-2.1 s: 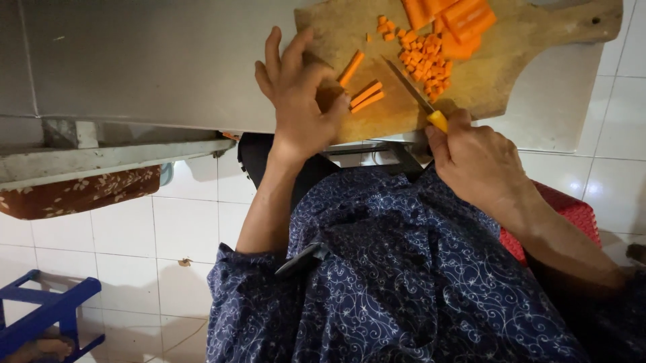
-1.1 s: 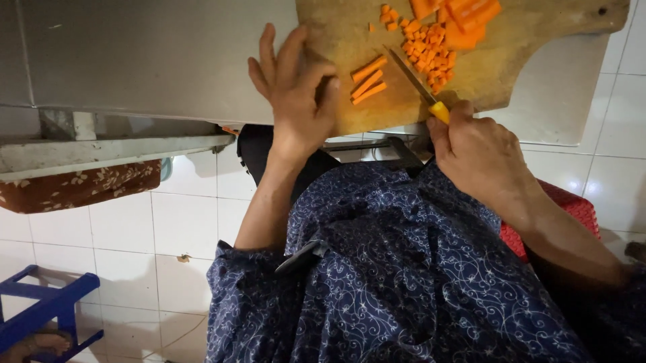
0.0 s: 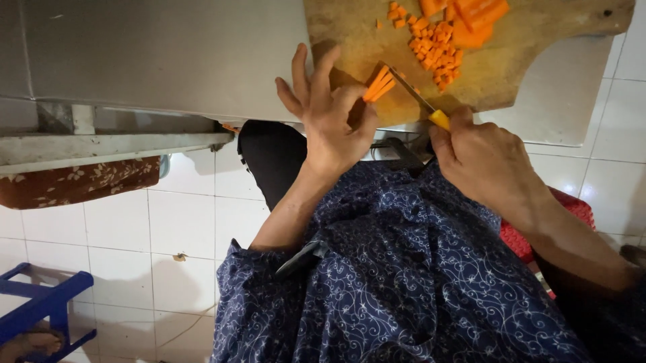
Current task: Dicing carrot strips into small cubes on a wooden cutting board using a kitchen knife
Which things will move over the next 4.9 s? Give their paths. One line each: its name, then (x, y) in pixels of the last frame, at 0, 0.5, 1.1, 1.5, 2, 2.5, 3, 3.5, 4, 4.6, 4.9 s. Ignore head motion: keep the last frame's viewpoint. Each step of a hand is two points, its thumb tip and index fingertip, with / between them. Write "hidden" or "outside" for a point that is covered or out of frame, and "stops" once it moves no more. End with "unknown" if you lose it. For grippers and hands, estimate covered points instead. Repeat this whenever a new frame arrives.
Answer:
yellow-handled kitchen knife: (431, 110) (430, 110) (433, 109) (437, 106) (432, 108) (427, 111) (437, 115) (429, 121) (428, 122) (421, 108) (424, 124)
small carrot bit: (331, 60) (331, 60) (331, 60) (330, 61) (374, 37) stops
left hand: (368, 106)/(359, 106) (364, 97)/(361, 101) (373, 101)/(366, 91) (328, 70)/(331, 73) (368, 108)/(360, 96) (374, 105)/(370, 105) (376, 106)/(372, 102) (376, 108)/(372, 104) (375, 109)/(373, 106) stops
right hand: (432, 131)/(452, 136) (434, 131)/(452, 130) (438, 129)/(454, 130) (440, 127)/(455, 128) (436, 128)/(451, 124) (429, 132)/(444, 123) (439, 138)/(455, 139) (429, 142)/(449, 144) (429, 142)/(450, 148) (421, 130)/(430, 125) (422, 145)/(446, 147)

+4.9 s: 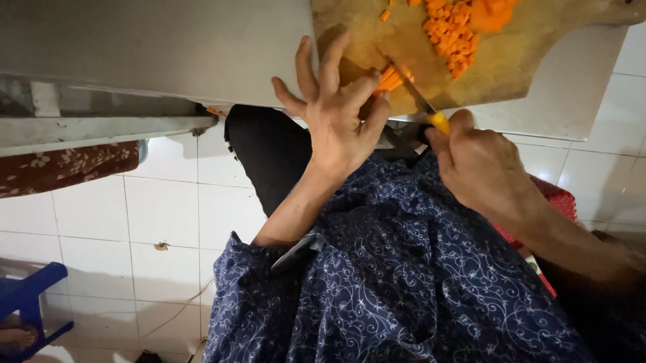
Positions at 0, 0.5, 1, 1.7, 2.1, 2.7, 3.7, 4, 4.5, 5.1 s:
yellow-handled kitchen knife: (432, 113) (426, 97) (425, 116) (420, 118) (420, 116) (414, 119) (436, 99) (453, 94) (438, 111) (424, 113)
bunch of carrot strips: (390, 80) (388, 79) (383, 82) (381, 85) (382, 87) (379, 85) (398, 66) hidden hidden hidden
left hand: (381, 94)/(377, 97) (380, 95)/(381, 96) (380, 94)/(379, 97) (383, 94)/(379, 92) (384, 95)/(378, 91) (382, 95)/(379, 91) (392, 72)/(387, 65) (363, 75)/(381, 35) (375, 79)/(389, 58) (360, 98)/(363, 74)
right hand: (429, 136)/(453, 138) (424, 122)/(432, 107) (423, 137)/(455, 143) (419, 138)/(445, 142) (420, 140)/(444, 135) (414, 141)/(439, 143) (438, 126)/(441, 114) (463, 112)/(480, 107) (442, 138)/(456, 127) (430, 138)/(446, 130)

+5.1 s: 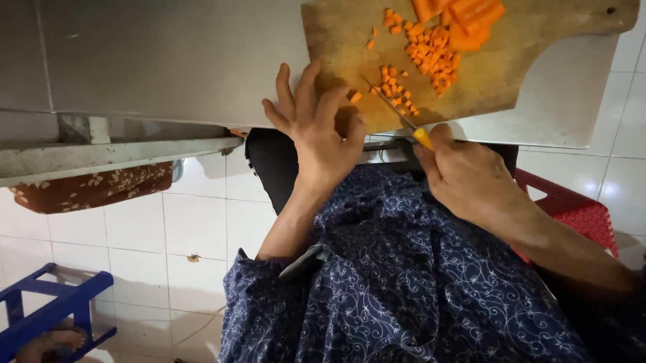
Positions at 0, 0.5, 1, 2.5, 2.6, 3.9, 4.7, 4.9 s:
yellow-handled kitchen knife: (415, 129) (408, 135) (401, 134) (429, 141) (430, 141) (438, 132) (426, 132) (423, 133)
left hand: (351, 118)/(351, 97) (352, 105)/(354, 105) (352, 109)/(346, 120) (375, 94)/(377, 88) (377, 92)/(378, 87) (380, 83)/(382, 95) (379, 94)/(373, 101) (379, 95)/(375, 104)
right hand: (420, 152)/(437, 143) (413, 158)/(433, 153) (406, 157)/(427, 158) (431, 165)/(449, 173) (433, 164)/(450, 172) (440, 153)/(458, 163) (428, 152)/(445, 157) (426, 153)/(446, 155)

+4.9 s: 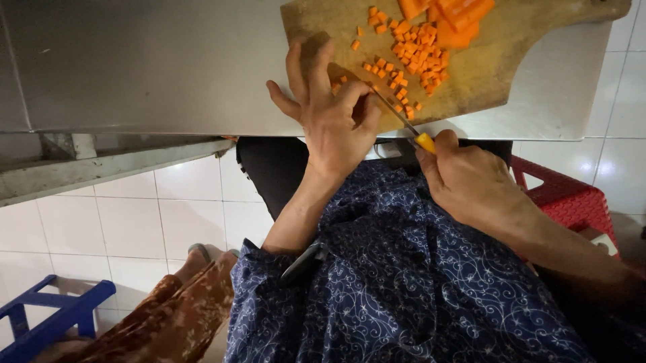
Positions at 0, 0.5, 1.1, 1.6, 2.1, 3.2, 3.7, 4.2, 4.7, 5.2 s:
yellow-handled kitchen knife: (416, 134) (413, 126) (426, 109) (541, 7) (529, 3) (526, 10) stops
wooden cutting board: (417, 54) (417, 54) (417, 54) (416, 53) (419, 48) (403, 55) stops
pile of diced carrot: (420, 52) (420, 52) (420, 52) (420, 52) (420, 52) (420, 52) (420, 52) (420, 52) (414, 62) (415, 65)
left hand: (369, 98)/(365, 107) (364, 91)/(355, 101) (397, 125)/(414, 71) (374, 16)/outside (410, 119)/(375, 17) (359, 297)/(431, 244) (390, 136)/(371, 95) (377, 125)/(403, 141) (393, 129)/(438, 136) (404, 114)/(447, 121)
right hand: (420, 154)/(440, 155) (413, 147)/(428, 151) (444, 128)/(452, 112) (537, 46)/(589, 20) (525, 38)/(569, 12) (461, 64)/(453, 64) (463, 65)/(444, 60) (453, 62)/(450, 40) (442, 70)/(430, 53) (412, 142)/(404, 139)

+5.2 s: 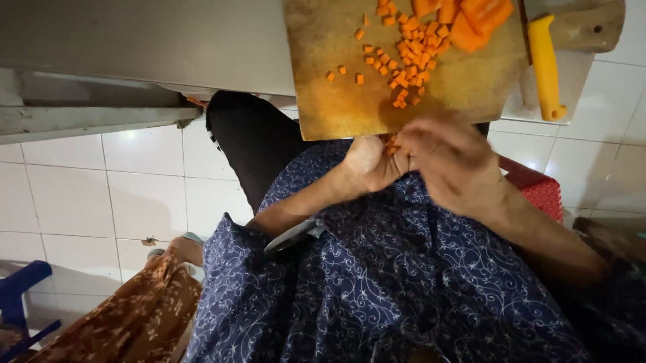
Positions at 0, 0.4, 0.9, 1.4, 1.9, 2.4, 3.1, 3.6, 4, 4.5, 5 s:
pile of diced carrot: (415, 58) (416, 54) (403, 99) (399, 142) (392, 143) (396, 142) (400, 144) (385, 148) (392, 147) (391, 147) (387, 160)
left hand: (398, 109)/(438, 121) (397, 111)/(443, 126) (391, 104)/(433, 117) (388, 103)/(434, 127) (383, 103)/(429, 110) (384, 105)/(428, 114) (396, 118)/(438, 133) (393, 112)/(431, 112) (387, 109)/(424, 110) (384, 114)/(420, 112) (395, 137)/(420, 143)
right hand: (410, 142)/(402, 137) (462, 56)/(451, 28) (425, 116)/(407, 113) (409, 70)/(404, 46) (388, 122)/(386, 101) (380, 74)/(376, 58) (363, 49)/(357, 32) (392, 166)/(384, 160) (401, 114)/(414, 113) (363, 84)/(360, 42) (417, 166)/(421, 158)

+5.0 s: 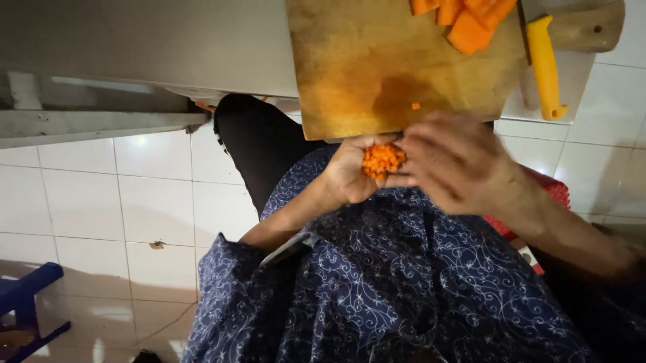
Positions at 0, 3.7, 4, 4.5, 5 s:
yellow-handled kitchen knife: (537, 22) (533, 86) (505, 109) (437, 141) (455, 121)
flat carrot slice: hidden (448, 29) (449, 40) (375, 112) (377, 120)
left hand: (389, 137)/(414, 142) (455, 34)/(429, 38) (428, 48)/(440, 30) (381, 132)/(375, 112) (396, 127)/(379, 109)
right hand: (408, 163)/(413, 156) (536, 125)/(549, 151) (509, 143)/(511, 150) (449, 172)/(447, 142) (459, 153)/(468, 139)

